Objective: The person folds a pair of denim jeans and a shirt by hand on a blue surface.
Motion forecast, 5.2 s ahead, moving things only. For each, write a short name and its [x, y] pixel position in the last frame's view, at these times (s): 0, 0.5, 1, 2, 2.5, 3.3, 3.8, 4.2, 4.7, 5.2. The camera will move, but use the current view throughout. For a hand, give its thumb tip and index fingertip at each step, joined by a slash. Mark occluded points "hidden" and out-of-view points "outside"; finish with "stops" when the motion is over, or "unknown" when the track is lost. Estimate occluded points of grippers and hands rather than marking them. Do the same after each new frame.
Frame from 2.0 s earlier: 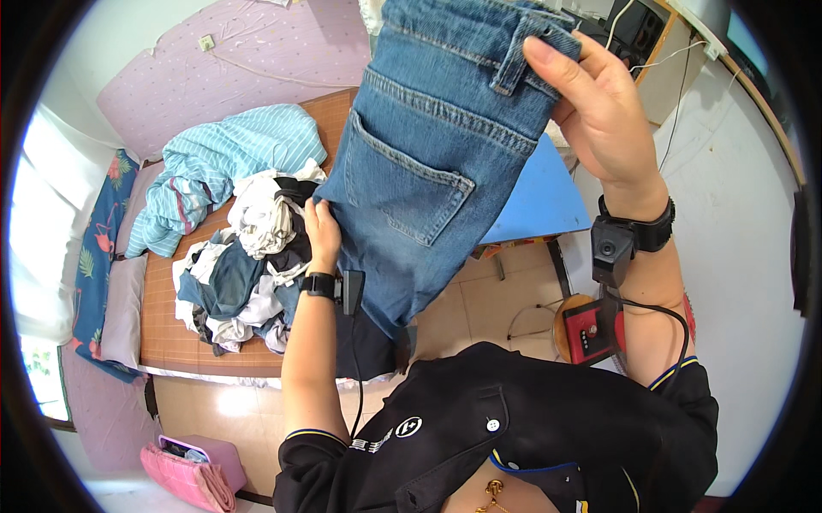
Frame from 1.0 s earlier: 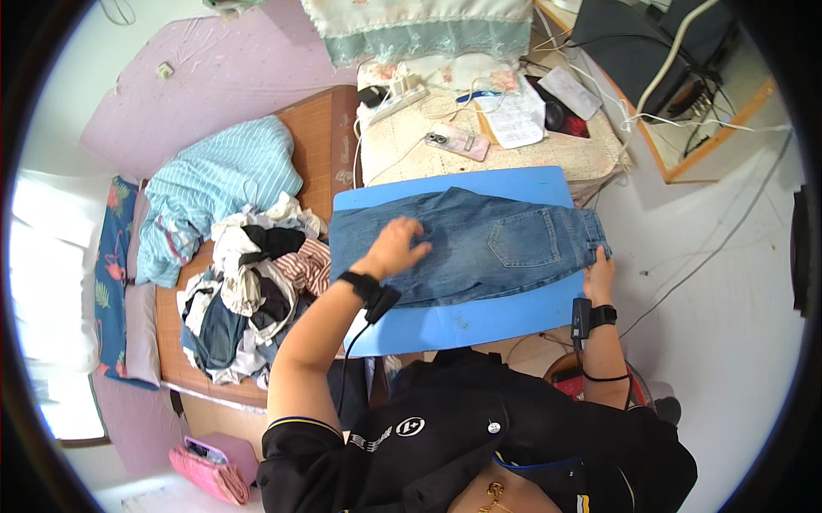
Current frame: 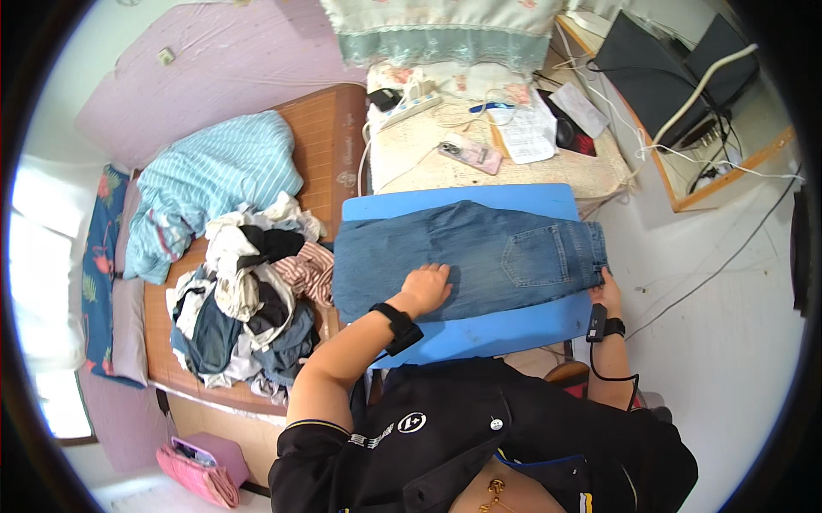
blue denim jeans: [467, 259] [481, 238] [427, 260] [432, 256] [459, 259] [461, 253] [448, 249] [423, 246] [456, 268] [479, 266]
left hand: [450, 289]/[443, 275] [522, 281]/[519, 222] [429, 196]/[452, 212] [423, 243]/[405, 239] [505, 209]/[484, 215] [485, 221]/[461, 226] [471, 201]/[458, 197] [480, 281]/[476, 240] [426, 291]/[419, 252] [381, 248]/[368, 224]
right hand: [603, 265]/[599, 266] [604, 236]/[602, 229] [464, 280]/[465, 250] [500, 253]/[507, 256] [496, 264]/[515, 266] [509, 259]/[521, 271] [501, 260]/[516, 272] [492, 229]/[502, 240] [583, 254]/[591, 264] [546, 248]/[557, 227]

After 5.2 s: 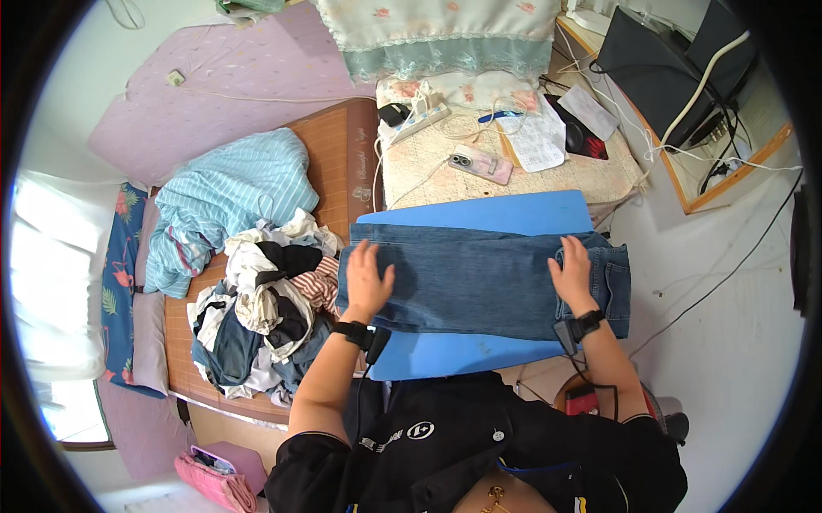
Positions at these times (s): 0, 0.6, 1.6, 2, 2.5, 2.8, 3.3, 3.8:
blue denim jeans: [485, 282] [457, 297] [444, 310] [449, 292] [451, 306] [452, 304] [455, 306] [450, 302]
left hand: [389, 267]/[375, 244] [338, 316]/[340, 316] [327, 245]/[331, 252] [320, 270]/[314, 282] [323, 310]/[325, 319] [323, 330]/[322, 336] [333, 332]/[327, 335] [337, 272]/[341, 284]
right hand: [553, 260]/[564, 239] [456, 351]/[455, 329] [479, 307]/[485, 306] [478, 322]/[484, 319] [462, 336]/[469, 337] [466, 350]/[472, 338] [475, 348]/[476, 346] [466, 248]/[467, 246]

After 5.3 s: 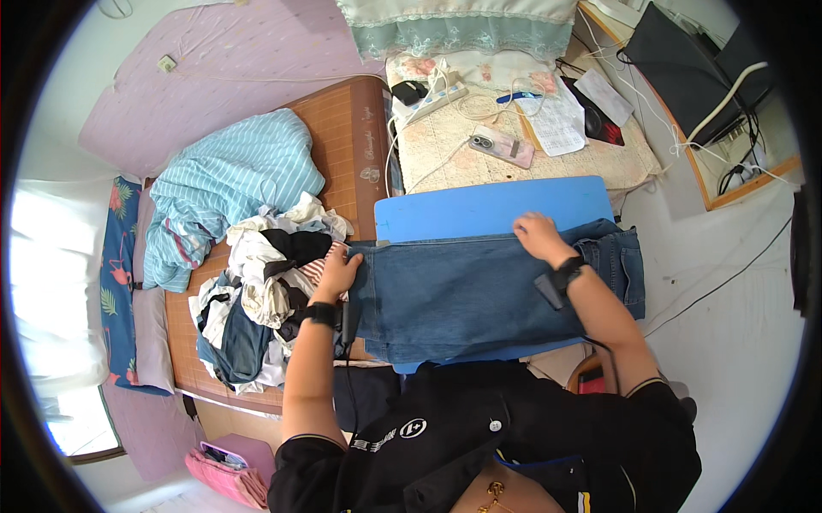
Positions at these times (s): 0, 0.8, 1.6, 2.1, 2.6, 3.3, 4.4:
blue denim jeans: [493, 292] [494, 301] [505, 317] [512, 308] [511, 288] [536, 250] [524, 275]
left hand: [360, 255]/[354, 257] [367, 324]/[355, 329] [375, 345]/[373, 338] [376, 283]/[369, 282] [352, 242]/[333, 238] [521, 205]/[515, 206] [515, 344]/[525, 326]
right hand: [518, 234]/[517, 225] [511, 343]/[502, 338] [537, 356]/[533, 344] [550, 350]/[547, 348] [543, 327]/[540, 326] [607, 206]/[612, 211] [571, 294]/[574, 263]

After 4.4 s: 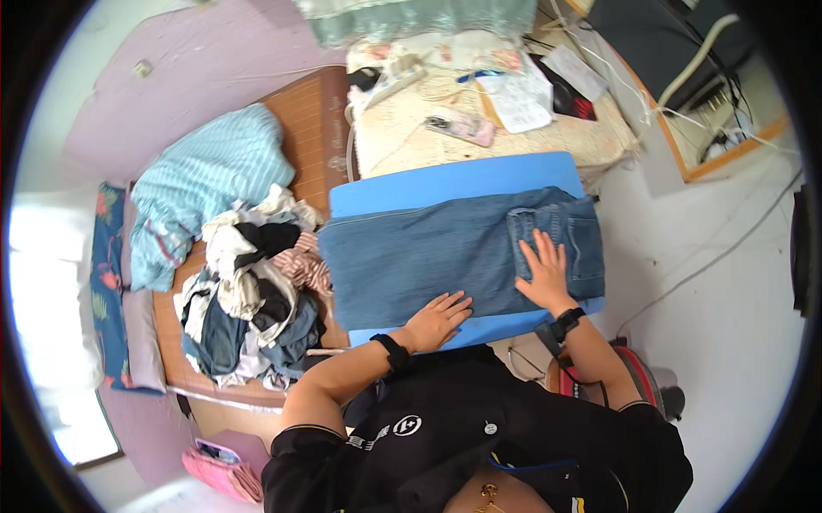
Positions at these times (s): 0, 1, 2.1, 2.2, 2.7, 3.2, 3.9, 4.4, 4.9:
blue denim jeans: [465, 256] [407, 266] [505, 241] [502, 245] [476, 255] [466, 271] [466, 271] [471, 260] [471, 270]
left hand: [458, 331]/[468, 311] [286, 316]/[291, 311] [464, 299]/[468, 269] [428, 264]/[424, 245] [413, 334]/[400, 309] [392, 338]/[384, 325] [389, 343]/[380, 345] [387, 325]/[381, 317] [383, 324]/[377, 321]
right hand: [521, 276]/[522, 241] [354, 298]/[357, 265] [437, 324]/[431, 323] [439, 328]/[431, 327] [465, 305]/[469, 292] [471, 331]/[465, 323] [455, 291]/[467, 278] [466, 290]/[476, 283] [471, 284]/[479, 283]

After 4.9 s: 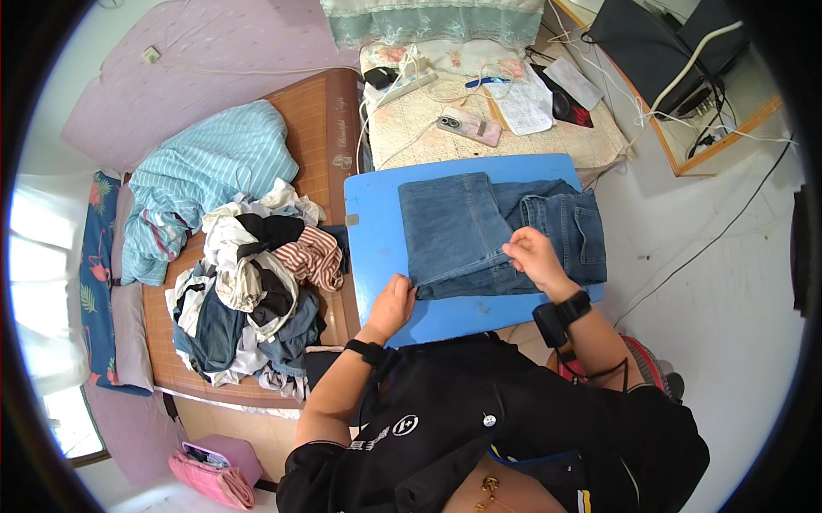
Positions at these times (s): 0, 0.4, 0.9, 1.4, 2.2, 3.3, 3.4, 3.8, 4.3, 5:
blue denim jeans: [503, 233] [504, 227] [506, 229] [510, 226] [540, 209] [520, 226] [497, 228] [436, 244] [431, 249] [451, 233]
left hand: [415, 292]/[410, 287] [417, 293]/[406, 286] [419, 288]/[415, 285] [418, 287]/[412, 277] [500, 211]/[494, 180] [523, 231]/[515, 203] [510, 239]/[508, 214] [368, 257]/[410, 266] [382, 244]/[372, 230] [430, 239]/[416, 228]
right hand: [506, 245]/[512, 244] [503, 260]/[509, 263] [503, 256]/[510, 267] [501, 263]/[513, 269] [579, 229]/[574, 232] [582, 212]/[582, 214] [543, 218]/[554, 223] [409, 266]/[405, 250] [472, 280]/[472, 243] [475, 228]/[476, 199]

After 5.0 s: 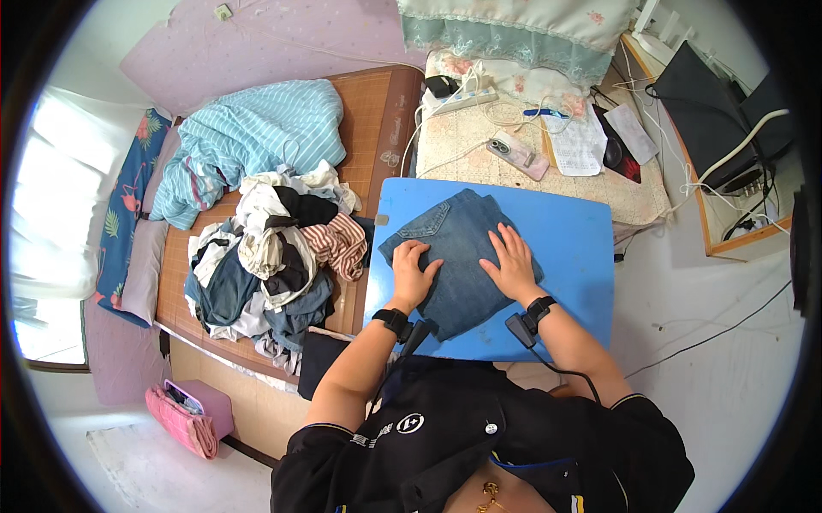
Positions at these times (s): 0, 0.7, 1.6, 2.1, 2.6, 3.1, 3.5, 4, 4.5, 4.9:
blue denim jeans: [460, 262] [469, 270] [483, 269] [490, 280] [477, 278] [466, 287] [395, 339] [281, 399] [277, 384] [289, 375]
left hand: [438, 262]/[428, 248] [418, 359]/[402, 360] [433, 237]/[431, 234] [443, 252]/[438, 254] [438, 270]/[434, 268] [422, 295]/[404, 299] [363, 349]/[366, 342] [275, 415]/[283, 414] [293, 412]/[267, 398] [308, 405]/[281, 389]
right hand: [484, 262]/[493, 234] [512, 238]/[521, 219] [528, 249]/[528, 243] [526, 273]/[527, 263] [512, 262]/[514, 256] [505, 274]/[516, 265] [431, 332]/[436, 317] [282, 379]/[288, 370] [305, 391]/[291, 368] [311, 386]/[296, 362]

